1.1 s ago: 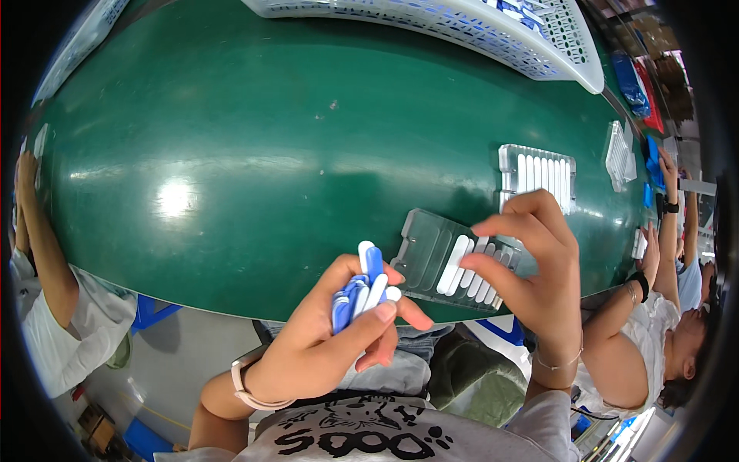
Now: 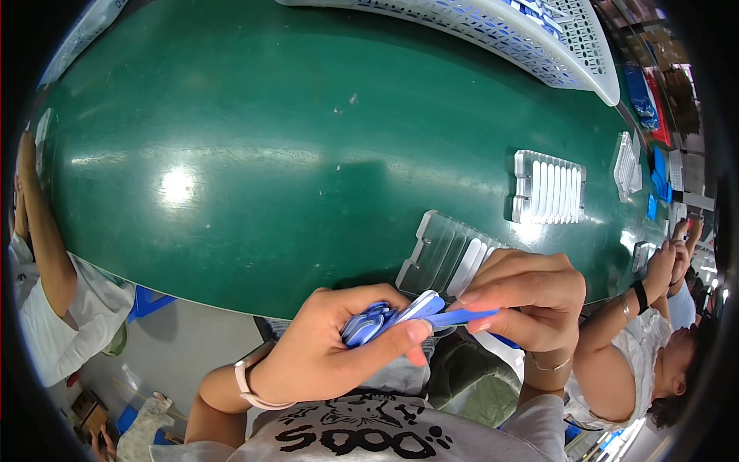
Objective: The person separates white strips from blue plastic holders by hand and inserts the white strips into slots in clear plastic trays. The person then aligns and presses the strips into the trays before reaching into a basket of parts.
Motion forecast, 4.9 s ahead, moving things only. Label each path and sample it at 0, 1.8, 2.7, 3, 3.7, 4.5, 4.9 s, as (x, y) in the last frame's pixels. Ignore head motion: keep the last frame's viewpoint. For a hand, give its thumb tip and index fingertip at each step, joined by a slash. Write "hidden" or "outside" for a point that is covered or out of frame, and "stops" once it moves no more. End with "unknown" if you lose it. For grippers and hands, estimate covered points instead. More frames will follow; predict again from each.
bunch of blue and white strips: (387, 320) (340, 309) (345, 305) (346, 305) (319, 302) (330, 284) (311, 284)
clear slotted plastic tray: (456, 260) (456, 260) (456, 260) (456, 260) (568, 268) (598, 204) (598, 204)
clear slotted plastic tray: hidden hidden hidden hidden (634, 166) (625, 168) (527, 235)
left hand: (419, 327)/(417, 331) (389, 315)/(352, 316) (394, 309)/(354, 312) (397, 308)/(355, 309) (362, 302)/(332, 300) (360, 292)/(352, 291) (339, 287)/(345, 284)
right hand: (467, 332)/(463, 300) (425, 308)/(431, 293) (433, 302)/(459, 261) (434, 318)/(473, 265) (561, 300)/(592, 246) (629, 190)/(620, 157) (518, 274)/(550, 190)

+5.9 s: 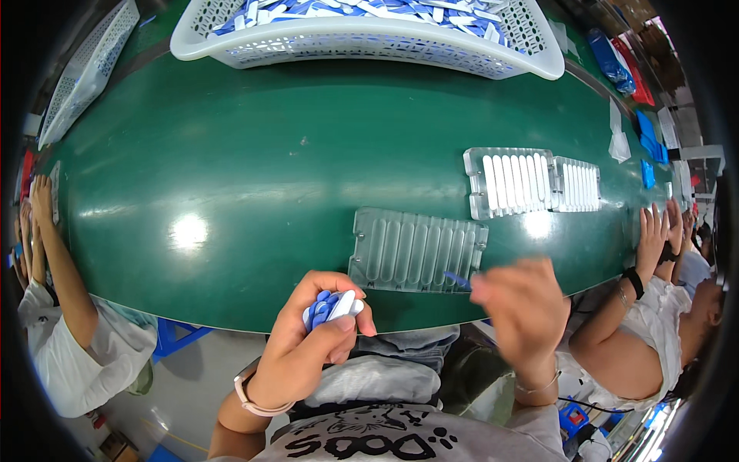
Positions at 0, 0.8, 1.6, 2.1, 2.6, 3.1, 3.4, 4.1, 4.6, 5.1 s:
bunch of blue and white strips: (331, 308) (363, 329) (362, 328) (357, 334) (351, 327) (351, 325) (339, 320) (341, 319) (329, 307) (318, 315)
left hand: (348, 315)/(357, 287) (392, 335)/(398, 310) (389, 328)/(391, 309) (388, 338)/(397, 319) (393, 338)/(390, 329) (383, 332)/(391, 323) (378, 323)/(376, 315) (381, 331)/(371, 323) (369, 313)/(368, 311) (359, 298)/(339, 307)
right hand: (477, 299)/(474, 282) (425, 335)/(424, 315) (469, 244)/(474, 217) (415, 327)/(401, 316) (412, 330)/(413, 309) (435, 311)/(423, 306) (492, 258)/(492, 252) (417, 326)/(411, 311) (443, 363)/(436, 366) (471, 249)/(461, 235)

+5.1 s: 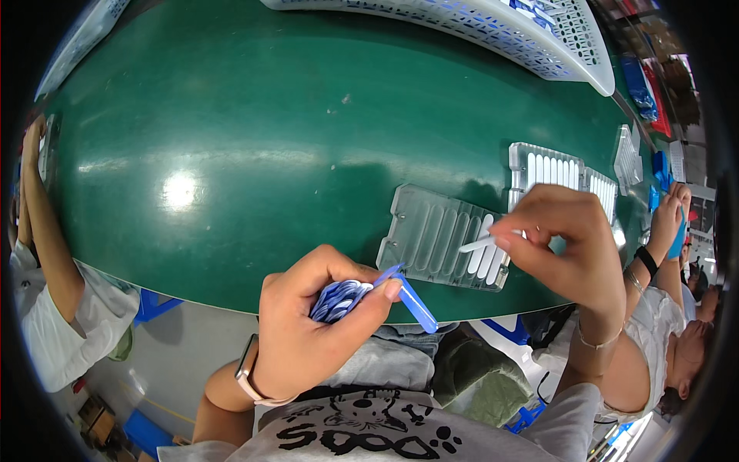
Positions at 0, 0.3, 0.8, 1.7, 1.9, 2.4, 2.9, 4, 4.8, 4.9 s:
bunch of blue and white strips: (344, 300) (336, 300) (333, 290) (332, 298) (341, 303) (354, 303) (342, 295) (366, 319) (360, 292) (337, 276)
left hand: (394, 285)/(369, 293) (388, 287)/(363, 294) (389, 289)/(366, 289) (391, 307)/(366, 308) (395, 309)/(371, 310) (410, 316)/(381, 323) (391, 301)/(404, 271) (402, 322)/(418, 312) (381, 293)/(402, 294) (358, 275)/(386, 286)
right hand: (511, 245)/(504, 230) (489, 227)/(486, 216) (461, 293)/(447, 279) (480, 244)/(488, 211) (472, 245)/(476, 201) (472, 244)/(479, 203) (492, 252)/(492, 236) (409, 309)/(419, 294) (452, 306)/(450, 300) (458, 307)/(455, 303)

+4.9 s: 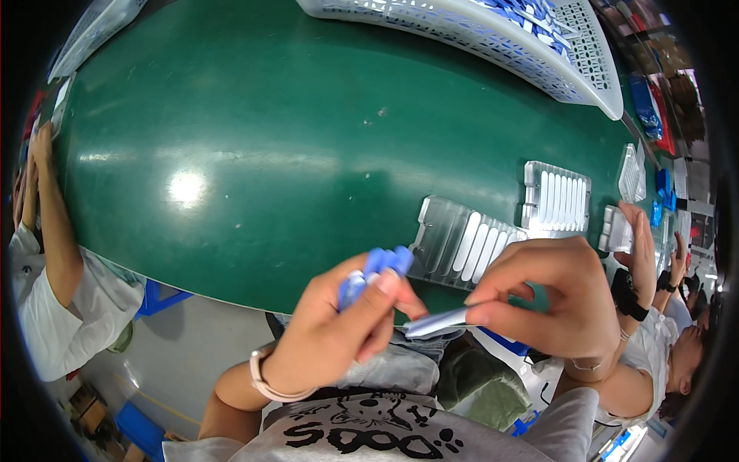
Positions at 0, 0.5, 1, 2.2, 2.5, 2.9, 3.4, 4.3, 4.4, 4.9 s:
bunch of blue and white strips: (369, 277) (393, 311) (395, 313) (374, 303) (368, 285) (351, 288) (356, 286) (350, 269) (341, 270) (341, 270)
clear slotted plastic tray: (466, 245) (466, 245) (466, 245) (466, 245) (466, 245) (466, 245) (466, 245) (447, 230) (447, 198) (567, 217)
left hand: (392, 276)/(413, 289) (434, 334)/(447, 333) (428, 327)/(440, 326) (409, 329)/(404, 329) (390, 299)/(417, 288) (385, 303)/(394, 294) (388, 305)/(400, 291) (379, 283)/(390, 272) (368, 285)/(379, 272) (369, 279)/(375, 270)
right hand: (481, 308)/(479, 305) (484, 296)/(480, 279) (462, 314)/(450, 283) (465, 308)/(455, 294) (467, 233)/(477, 222) (480, 229)/(503, 213) (430, 324)/(471, 272) (447, 262)/(453, 186) (458, 225)/(455, 145) (613, 198)/(611, 157)

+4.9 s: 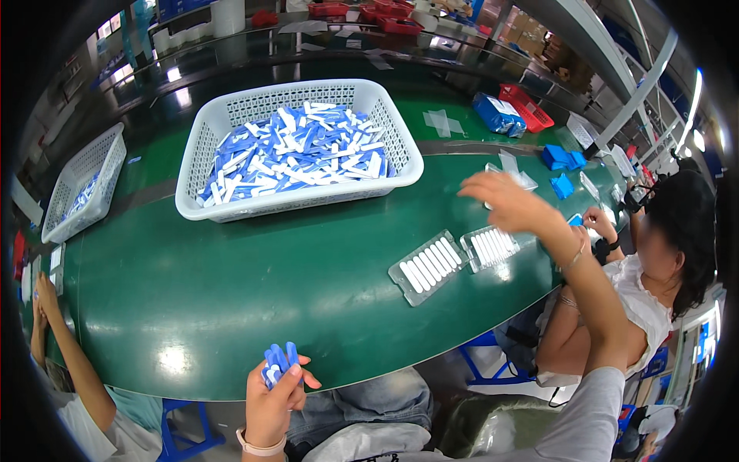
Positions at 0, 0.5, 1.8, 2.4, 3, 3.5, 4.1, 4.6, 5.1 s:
bunch of blue and white strips: (278, 364) (285, 368) (318, 365) (323, 366) (326, 369) (318, 370) stops
clear slotted plastic tray: (493, 185) (470, 200) (338, 326) stops
left hand: (296, 364)/(301, 360) (300, 369)/(308, 366) (333, 368)/(343, 355) (338, 366)/(350, 357) (340, 369)/(347, 365) (333, 368)/(345, 363) (341, 367)/(347, 369) (331, 363)/(345, 364) (332, 366)/(346, 359)
right hand: (490, 219)/(463, 194) (477, 223)/(465, 162) (375, 288)/(378, 276) (375, 326)/(370, 313) (381, 352)/(385, 333) (380, 333)/(373, 327) (357, 357)/(359, 334) (367, 339)/(359, 335) (374, 353)/(365, 333)

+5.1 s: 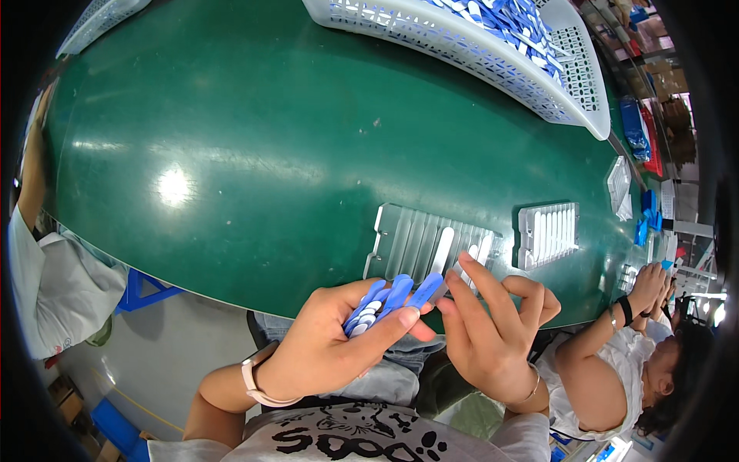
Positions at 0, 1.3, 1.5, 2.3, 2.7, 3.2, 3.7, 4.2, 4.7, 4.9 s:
bunch of blue and white strips: (382, 306) (378, 298) (385, 303) (383, 296) (380, 299) (365, 296) (372, 300) (336, 290) (348, 292) (353, 296)
left hand: (411, 315)/(427, 305) (406, 304)/(393, 305) (413, 310)/(395, 309) (408, 303)/(426, 302) (415, 312)/(415, 313) (393, 300)/(421, 298) (402, 304)/(427, 293) (351, 311)/(385, 256) (380, 295)/(390, 269) (395, 310)/(395, 294)
right hand: (450, 302)/(463, 277) (463, 304)/(474, 264) (477, 279)/(477, 250) (454, 241)/(468, 229) (453, 309)/(443, 290) (452, 247)/(465, 231) (438, 284)/(439, 259) (406, 310)/(414, 273) (415, 321)/(451, 276) (453, 284)/(446, 256)

